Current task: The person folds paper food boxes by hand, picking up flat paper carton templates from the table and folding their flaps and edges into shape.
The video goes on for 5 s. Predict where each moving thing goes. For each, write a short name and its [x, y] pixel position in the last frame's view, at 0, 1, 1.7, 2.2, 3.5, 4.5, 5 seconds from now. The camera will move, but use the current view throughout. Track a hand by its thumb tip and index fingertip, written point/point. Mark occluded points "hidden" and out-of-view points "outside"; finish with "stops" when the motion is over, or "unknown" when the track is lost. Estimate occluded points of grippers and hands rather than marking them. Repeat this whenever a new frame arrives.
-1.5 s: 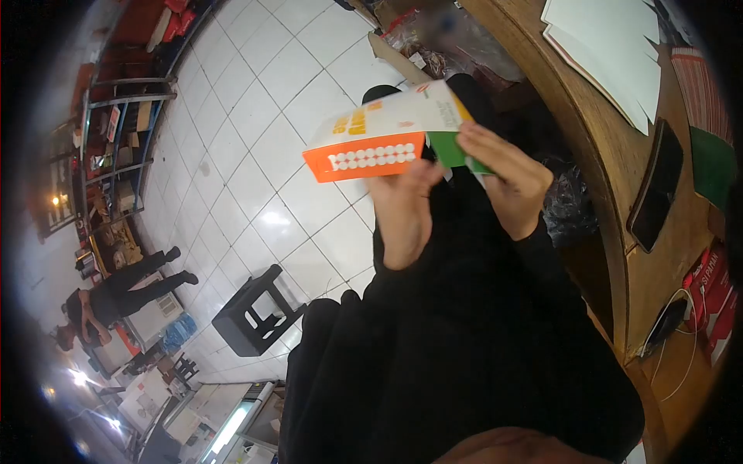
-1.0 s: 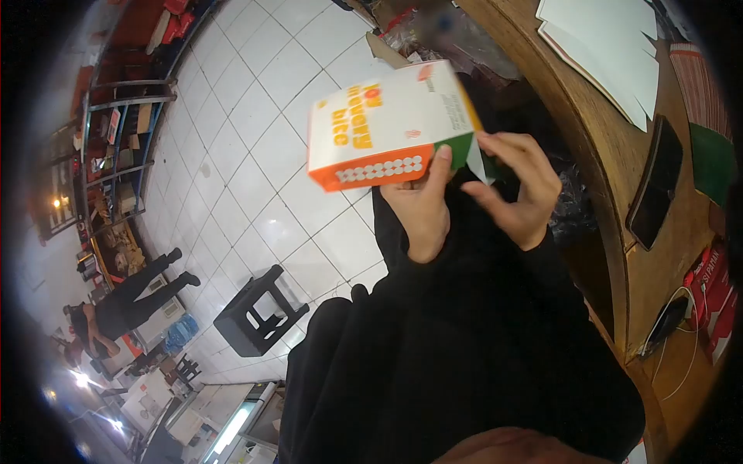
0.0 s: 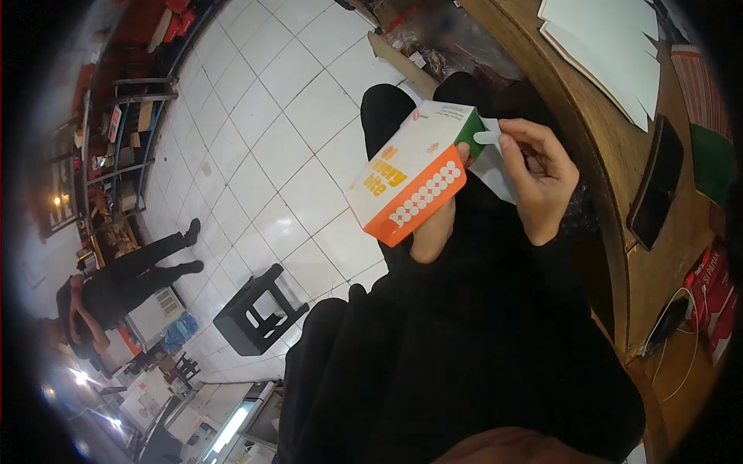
orange, green and white paper food box: [420, 168] [441, 104] [404, 195] [392, 198] [470, 134] [450, 143] [551, 118]
left hand: [464, 169]/[441, 143] [493, 184]/[478, 133] [425, 181]/[412, 174] [430, 169]/[421, 162] [469, 221]/[475, 193] [392, 141]/[411, 141] [596, 200]/[613, 150]
right hand: [505, 137]/[505, 123] [481, 163]/[469, 119] [477, 146]/[464, 132] [467, 157]/[458, 143] [516, 127]/[529, 48] [507, 183]/[515, 158] [654, 193]/[629, 154]

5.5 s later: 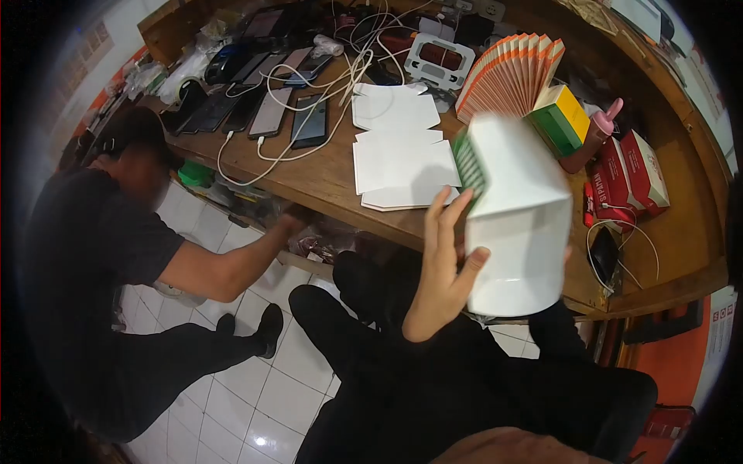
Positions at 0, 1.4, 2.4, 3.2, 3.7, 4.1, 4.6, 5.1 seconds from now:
orange, green and white paper food box: [515, 215] [542, 134] stops
orange, green and white paper food box: [401, 147] [406, 147] [318, 300] [338, 294] [335, 305] [328, 307] [317, 320] [324, 307]
left hand: [487, 242]/[474, 203] [404, 191]/[410, 176] [369, 342]/[368, 344] [372, 328]/[371, 328] [375, 322]/[377, 324] [379, 327]/[377, 327] [380, 334]/[368, 320] [338, 323]/[324, 312]
right hand: [524, 247]/[511, 203] [530, 224]/[512, 184] [379, 329]/[377, 327] [381, 316]/[383, 311] [385, 310]/[385, 306] [384, 321]/[383, 317] [372, 321]/[362, 307] [365, 314]/[350, 306]

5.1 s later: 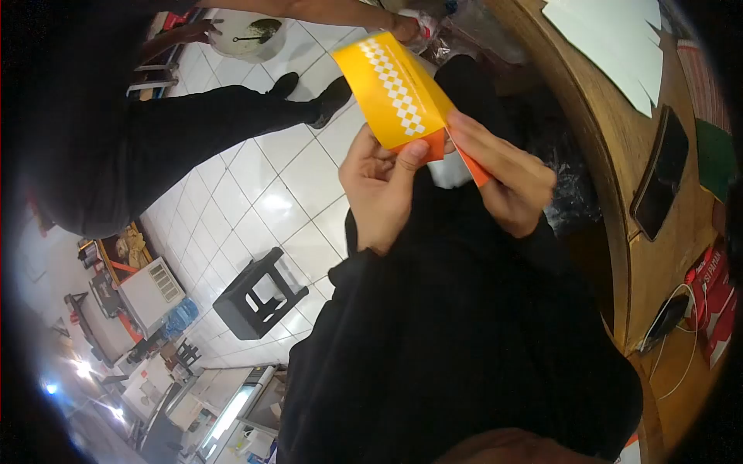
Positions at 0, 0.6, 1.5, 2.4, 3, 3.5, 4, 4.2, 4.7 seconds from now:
orange, green and white paper food box: [409, 104] [412, 95] [404, 134] [419, 95] [401, 82] [383, 99] [404, 80] [375, 96] [361, 125]
left hand: [421, 142]/[407, 113] [448, 134]/[440, 122] [474, 173]/[451, 143] [464, 139]/[463, 93] [455, 121]/[448, 113] [443, 119]/[418, 93] [453, 166]/[447, 151] [425, 152]/[419, 150] [419, 148]/[420, 145]
right hand: [468, 153]/[457, 128] [483, 158]/[489, 151] [483, 167]/[486, 154] [508, 108]/[496, 77] [488, 117]/[482, 102] [458, 138]/[433, 118] [457, 117]/[449, 108] [436, 125]/[431, 124] [429, 146]/[430, 140]

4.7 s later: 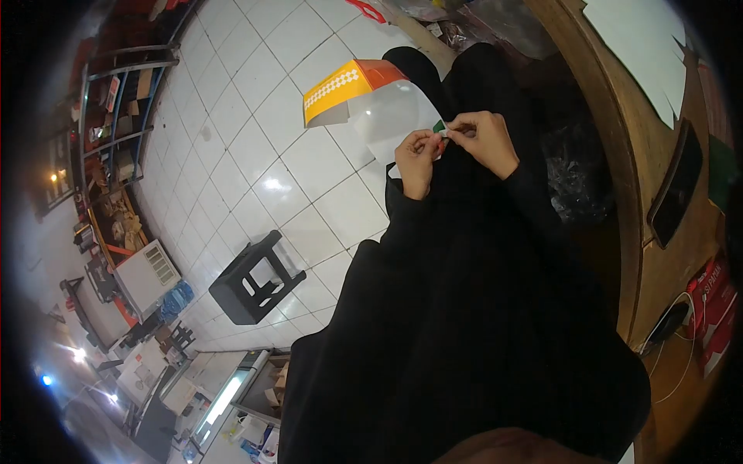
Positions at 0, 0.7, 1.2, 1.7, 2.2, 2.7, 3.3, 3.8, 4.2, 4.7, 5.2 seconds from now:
orange, green and white paper food box: [377, 107] [375, 111] [372, 110] [420, 84] [489, 113] [494, 108] [479, 108] [473, 108] [458, 88] [478, 124] [462, 114]
left hand: [437, 135]/[437, 132] [436, 139]/[436, 132] [438, 141]/[435, 131] [442, 146]/[434, 131] [482, 137]/[470, 116] [491, 140]/[479, 121] [495, 151]/[472, 125] [506, 171]/[478, 128] [482, 161]/[461, 138] [493, 133]/[483, 112] [500, 142]/[483, 122]
right hand: [449, 133]/[450, 127] [446, 137]/[446, 132] [442, 141]/[440, 130] [459, 114]/[479, 73] [517, 166]/[530, 151] [532, 155]/[536, 150] [538, 147]/[547, 143] [540, 141]/[546, 136] [527, 156]/[533, 147] [527, 150]/[525, 136] [525, 141]/[536, 130]

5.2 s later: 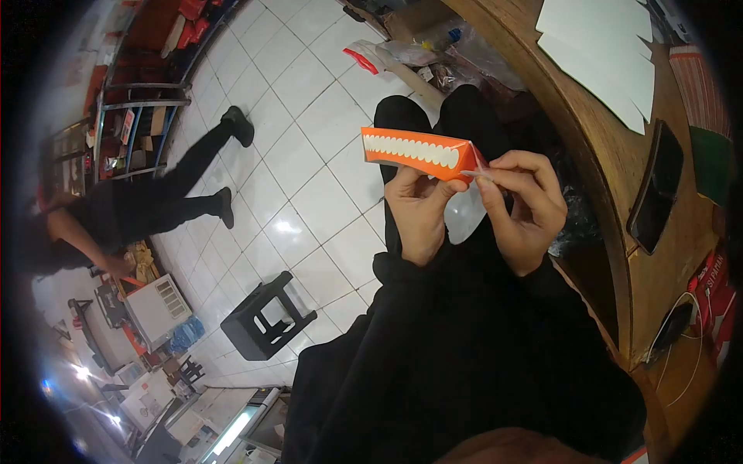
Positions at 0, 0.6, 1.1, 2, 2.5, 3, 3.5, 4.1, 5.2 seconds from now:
orange, green and white paper food box: [430, 162] [420, 115] [391, 153] [397, 165] [394, 172] [386, 208] [454, 137] [456, 181] [491, 181]
left hand: [465, 182]/[450, 166] [375, 166]/[381, 148] [326, 179]/[331, 161] [428, 153]/[418, 139] [449, 163]/[435, 146] [389, 190]/[386, 173] [481, 189]/[467, 151] [476, 256]/[489, 243] [417, 147]/[426, 131]
right hand: [483, 178]/[490, 167] [433, 186]/[436, 147] [438, 174]/[456, 106] [469, 165]/[454, 143] [474, 154]/[474, 132] [466, 167]/[467, 160] [483, 158]/[476, 128] [489, 148]/[505, 97] [531, 150]/[526, 142]

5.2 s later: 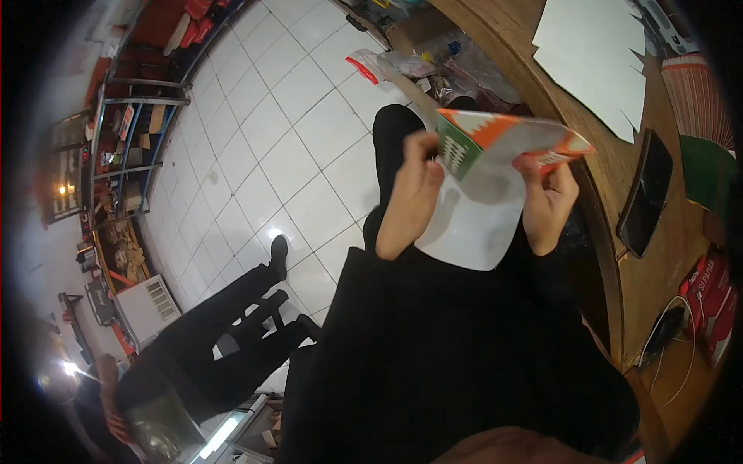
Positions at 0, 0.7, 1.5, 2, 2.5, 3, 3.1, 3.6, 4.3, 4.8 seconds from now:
orange, green and white paper food box: [488, 183] [518, 184] hidden hidden hidden hidden hidden hidden hidden hidden
paper food box template with yellow flap: [594, 60] [594, 60] [594, 60] [594, 60] [597, 52] [667, 44] [656, 71] [475, 204] [407, 131] [410, 166]
left hand: [419, 151]/[426, 137] [443, 157]/[463, 147] [436, 163]/[465, 127] [405, 151]/[429, 132] [381, 157]/[402, 147] [520, 194]/[525, 168] [523, 223]/[534, 197] [464, 226]/[466, 232] [439, 192]/[413, 191] [456, 195]/[446, 192]
right hand: [525, 156]/[520, 149] [555, 205]/[502, 171] unknown

